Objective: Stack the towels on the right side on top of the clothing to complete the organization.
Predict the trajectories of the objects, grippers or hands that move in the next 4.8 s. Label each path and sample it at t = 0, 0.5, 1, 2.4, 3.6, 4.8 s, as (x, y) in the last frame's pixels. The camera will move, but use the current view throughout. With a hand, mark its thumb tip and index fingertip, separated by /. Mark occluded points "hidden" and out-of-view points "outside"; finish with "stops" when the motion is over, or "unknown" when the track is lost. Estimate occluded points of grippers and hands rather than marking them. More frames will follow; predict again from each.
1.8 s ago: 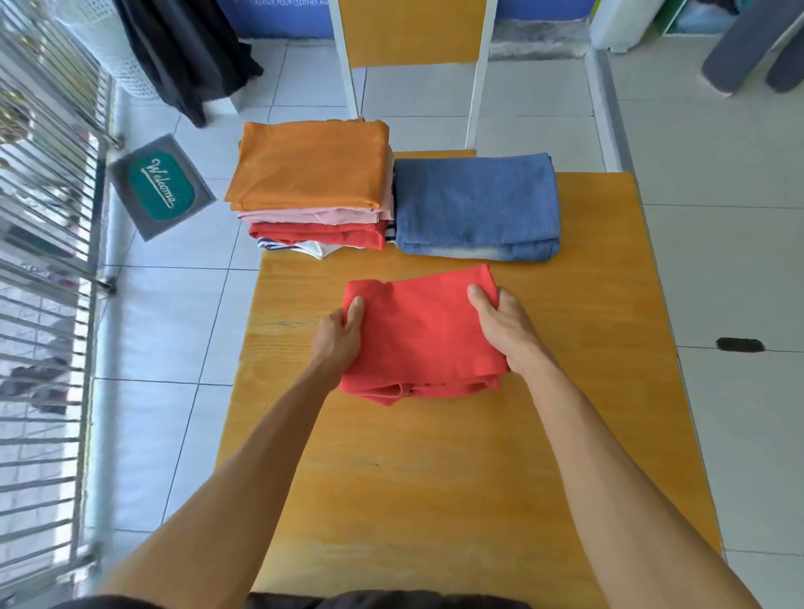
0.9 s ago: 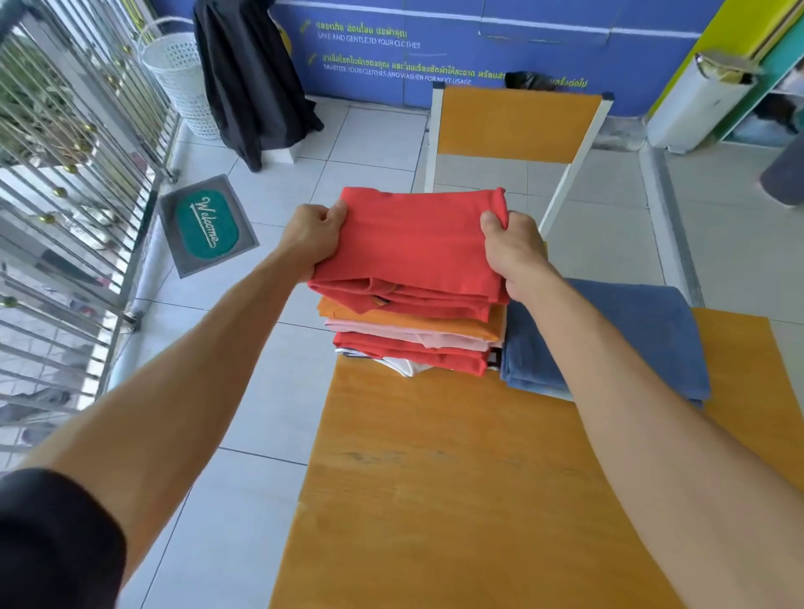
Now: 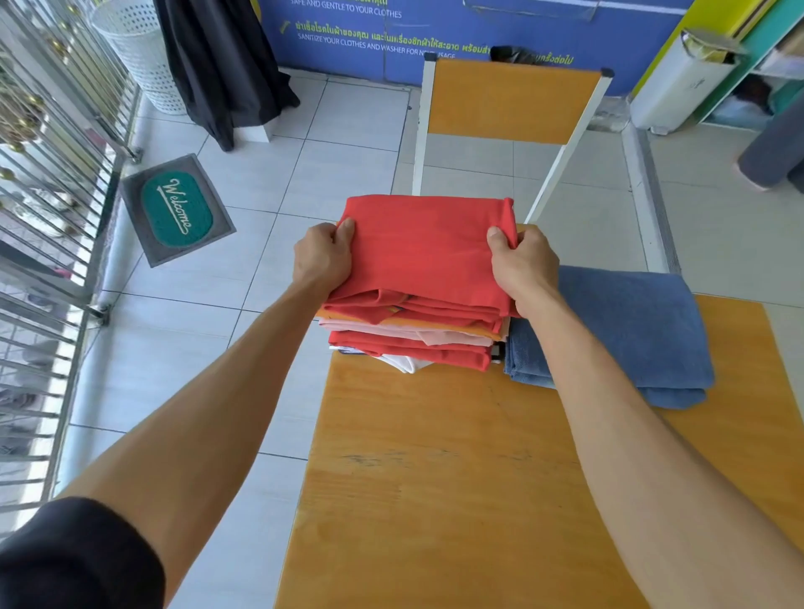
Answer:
left hand: (347, 219)/(341, 254) (392, 309)/(390, 269) (357, 294)/(369, 275) (417, 241)/(406, 205) (457, 232)/(428, 200) (499, 241)/(475, 203)
right hand: (497, 222)/(503, 241) (449, 274)/(452, 244) (435, 269)/(458, 231) (437, 240)/(456, 206) (502, 200)/(501, 224) (512, 319)/(513, 319)

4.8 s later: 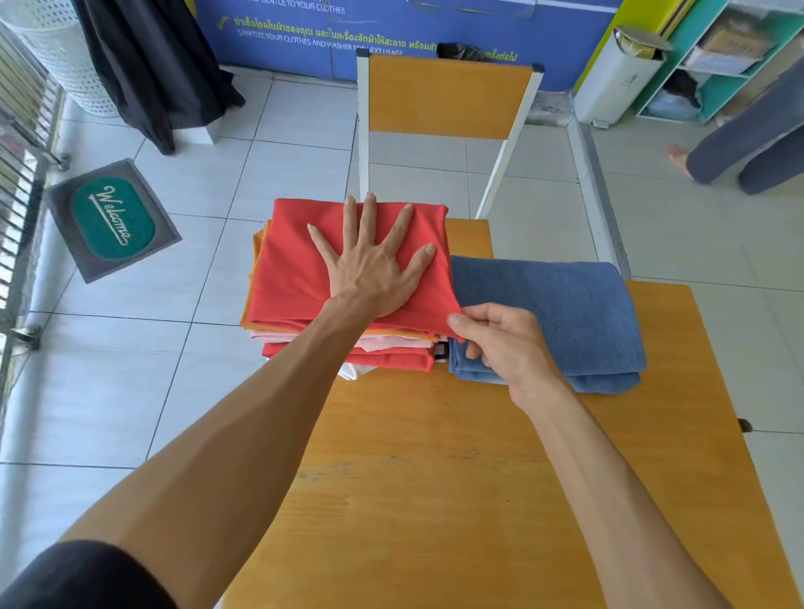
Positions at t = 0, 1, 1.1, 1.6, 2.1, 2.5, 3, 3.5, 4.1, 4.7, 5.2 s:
folded red shirt: (352, 266) (349, 266) (349, 266) (349, 266) (348, 291) stops
left hand: (431, 240)/(407, 202) (310, 215)/(300, 180) (287, 217)/(275, 199) (270, 215)/(286, 234) (266, 238)/(285, 273) (270, 220)/(283, 240) (259, 216)/(268, 244) (253, 275)/(262, 309) (270, 213)/(273, 259) (328, 239)/(336, 222) (293, 251)/(290, 225)
right hand: (448, 320)/(450, 319) (379, 210)/(382, 193) (356, 223)/(368, 202) (358, 235)/(363, 210) (368, 254)/(386, 226) (333, 253)/(343, 215) (298, 277)/(320, 231) (307, 270)/(324, 235) (329, 257)/(323, 235) (386, 235)/(388, 216) (410, 244)/(423, 225)

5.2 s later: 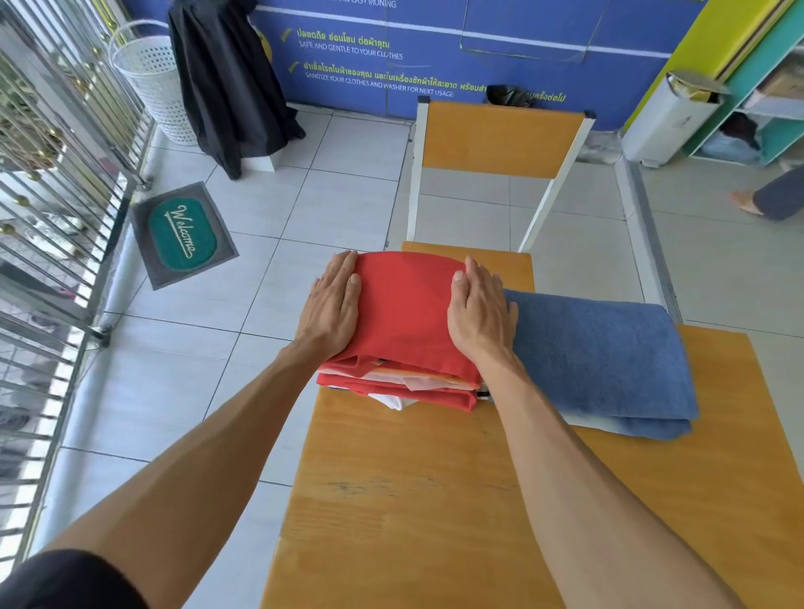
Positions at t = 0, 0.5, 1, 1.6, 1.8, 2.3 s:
left hand: (354, 275)/(352, 252) (354, 277)/(353, 250) (403, 273)/(406, 246) (402, 275)/(396, 248) (405, 294)/(397, 262) (380, 289)/(371, 258)
right hand: (462, 275)/(473, 258) (460, 273)/(479, 255) (440, 270)/(458, 249) (427, 288)/(432, 251) (430, 287)/(431, 256) (420, 290)/(430, 257)

